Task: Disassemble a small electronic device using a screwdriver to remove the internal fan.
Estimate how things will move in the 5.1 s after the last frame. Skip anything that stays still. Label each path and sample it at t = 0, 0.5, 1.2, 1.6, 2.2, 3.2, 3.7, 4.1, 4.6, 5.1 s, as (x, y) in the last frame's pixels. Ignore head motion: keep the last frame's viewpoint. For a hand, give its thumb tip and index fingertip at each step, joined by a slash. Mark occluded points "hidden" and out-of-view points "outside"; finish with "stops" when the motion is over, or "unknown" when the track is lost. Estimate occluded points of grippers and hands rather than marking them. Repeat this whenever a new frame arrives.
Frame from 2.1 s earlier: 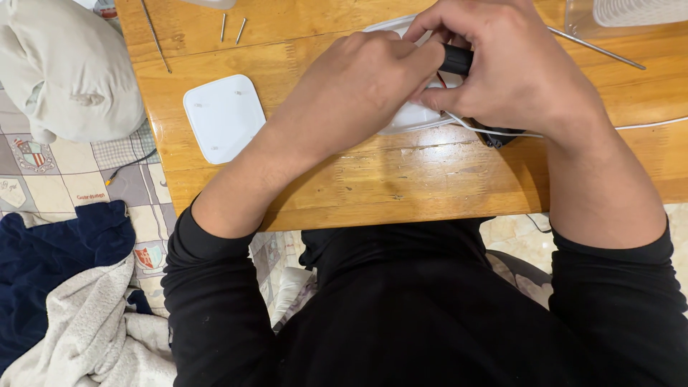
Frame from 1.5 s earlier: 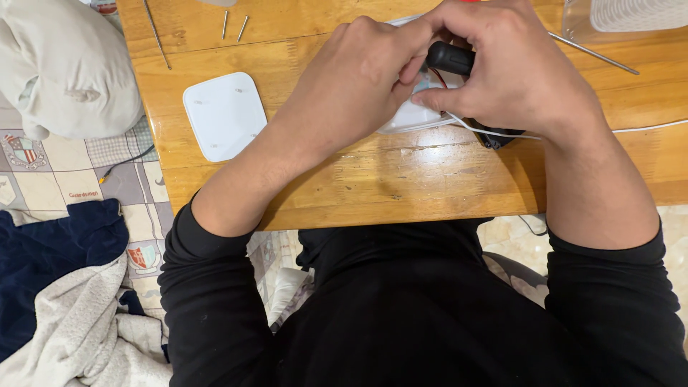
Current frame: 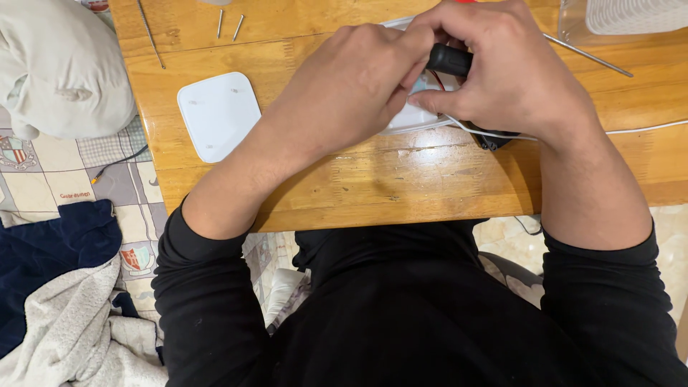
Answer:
black-handled screwdriver: (451, 60) (450, 61) (450, 61) (453, 61) (452, 57) (462, 48) (460, 49) (466, 45) stops
left hand: (402, 75)/(402, 69) (391, 70)/(407, 72) (373, 79)/(386, 86) (386, 80)/(398, 77) (386, 81)/(397, 86) (398, 70)/(398, 77) (389, 80)/(418, 76) (378, 81)/(404, 73) (411, 72)/(406, 74) (404, 71)/(405, 68)
right hand: (418, 92)/(413, 54) (420, 95)/(415, 56) (415, 95)/(408, 42) (412, 94)/(405, 38) (409, 101)/(405, 34) (409, 102)/(411, 23) (409, 96)/(409, 20) (410, 96)/(413, 17) (411, 86)/(415, 26) (408, 93)/(414, 19)

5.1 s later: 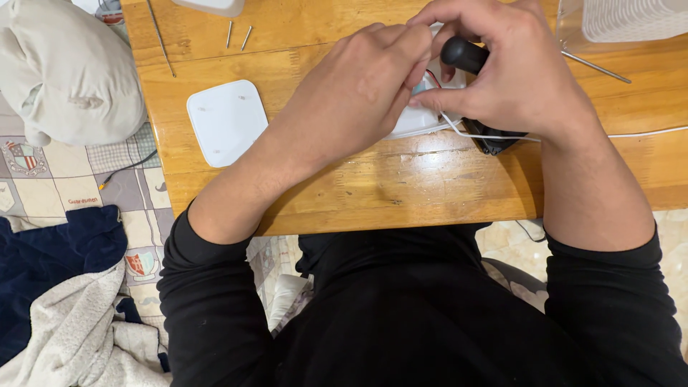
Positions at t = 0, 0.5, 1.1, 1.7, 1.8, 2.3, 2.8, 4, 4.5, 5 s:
small green circuit board: (420, 87) (421, 87) (418, 87) (421, 82) (422, 84) (421, 80) (423, 75) (423, 90) (423, 77) (423, 67)
left hand: (405, 77)/(406, 74) (418, 81)/(414, 69) (399, 81)/(406, 71) (400, 80)/(404, 72) (403, 80)/(404, 72) (398, 79)/(405, 72) (403, 69)/(404, 68) (403, 87)/(399, 94) (411, 87)/(395, 85) (397, 66)/(395, 73)
right hand: (410, 98)/(415, 28) (410, 99)/(414, 30) (416, 92)/(415, 31) (417, 89)/(418, 30) (420, 90)/(416, 30) (415, 92)/(423, 31) (412, 93)/(429, 43) (416, 102)/(423, 51) (418, 89)/(422, 52) (429, 76)/(421, 49)

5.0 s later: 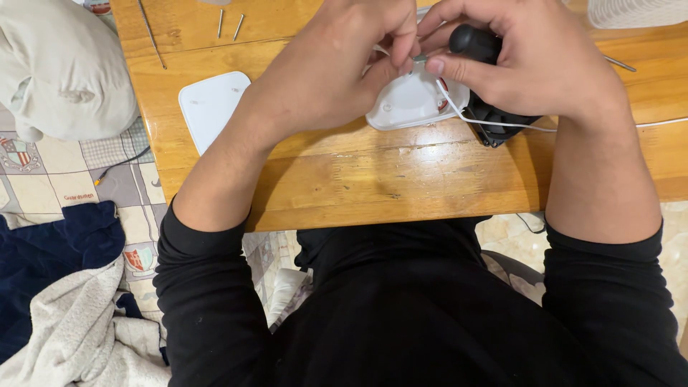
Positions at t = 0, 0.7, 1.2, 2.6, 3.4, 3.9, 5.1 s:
black-handled screwdriver: (477, 44) (475, 51) (473, 48) (540, 25) (518, 21) (501, 21) (453, 27)
small green circuit board: (420, 58) (418, 64) (417, 71) (416, 80) (412, 80) stops
left hand: (394, 57)/(391, 65) (375, 66)/(387, 77) (376, 70)/(386, 86) (387, 87)/(397, 76) (378, 86)/(396, 71) (384, 87)/(394, 73) (392, 84)/(385, 80)
right hand: (427, 68)/(419, 39) (421, 72)/(423, 55) (424, 78)/(430, 55) (577, 5)/outside (541, 35)/outside (527, 32)/outside (418, 61)/outside

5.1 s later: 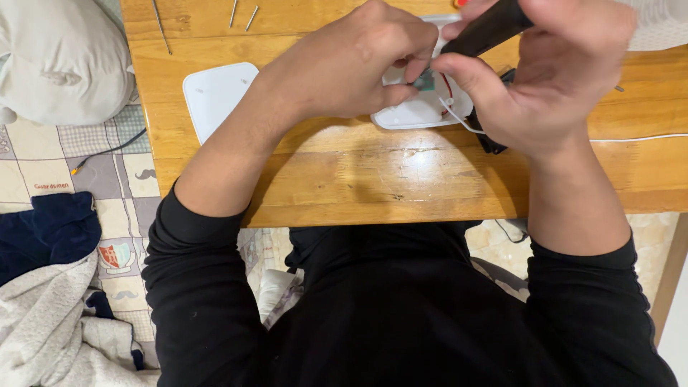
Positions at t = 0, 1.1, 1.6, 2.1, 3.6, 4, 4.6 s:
left hand: (407, 86)/(403, 80) (401, 86)/(404, 77) (409, 89)/(403, 81) (406, 87)/(406, 76) (447, 114)/(445, 124) (486, 139)/(440, 129) (424, 95)/(423, 70)
right hand: (441, 63)/(542, 3) (426, 66)/(476, 38) (439, 53)/(493, 19) (430, 60)/(470, 27) unknown

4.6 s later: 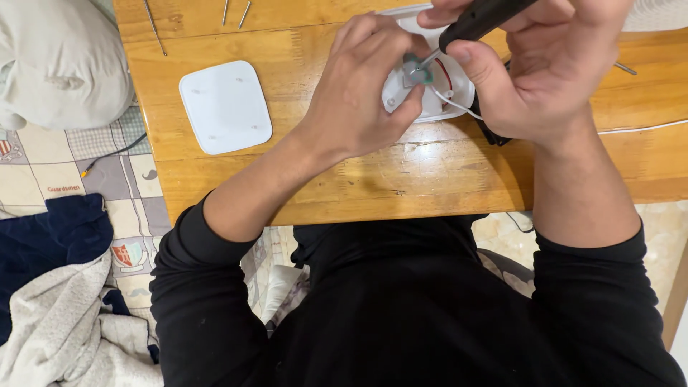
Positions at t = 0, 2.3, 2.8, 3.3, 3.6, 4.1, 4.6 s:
black-handled screwdriver: (477, 20) hidden (507, 4) (500, 15) (502, 12) (545, 16) (547, 81)
white square lid: (225, 108) (225, 108) (221, 115) (222, 119) (228, 119) (245, 45) (416, 88)
white plastic fan housing: (424, 69) (429, 53) (425, 59) (413, 84) stops
small green circuit board: (417, 72) (397, 90) (397, 90) (397, 90) (397, 90) (397, 90) hidden
left hand: (420, 87)/(418, 61) (219, 56)/(193, 44) (202, 62)/(220, 71) (206, 64)/(223, 74) (229, 61)/(227, 69) outside/(183, 38) (386, 124)/(394, 111)

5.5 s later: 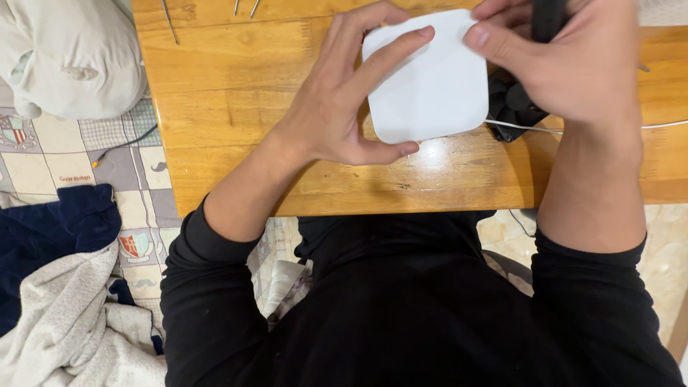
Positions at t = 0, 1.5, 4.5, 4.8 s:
black-handled screwdriver: (547, 19) (518, 23) (509, 37) (500, 37)
white square lid: (427, 77) (423, 72) (428, 54) (426, 57)
white plastic fan housing: (427, 138) (426, 131) (423, 112) (424, 115)
left hand: (421, 143)/(422, 35) (423, 138)/(417, 17) (406, 105)/(397, 26) (394, 105)/(398, 28)
right hand: (468, 27)/(486, 21) (446, 56)/(475, 39) (452, 72)/(464, 42) (450, 81)/(459, 45)

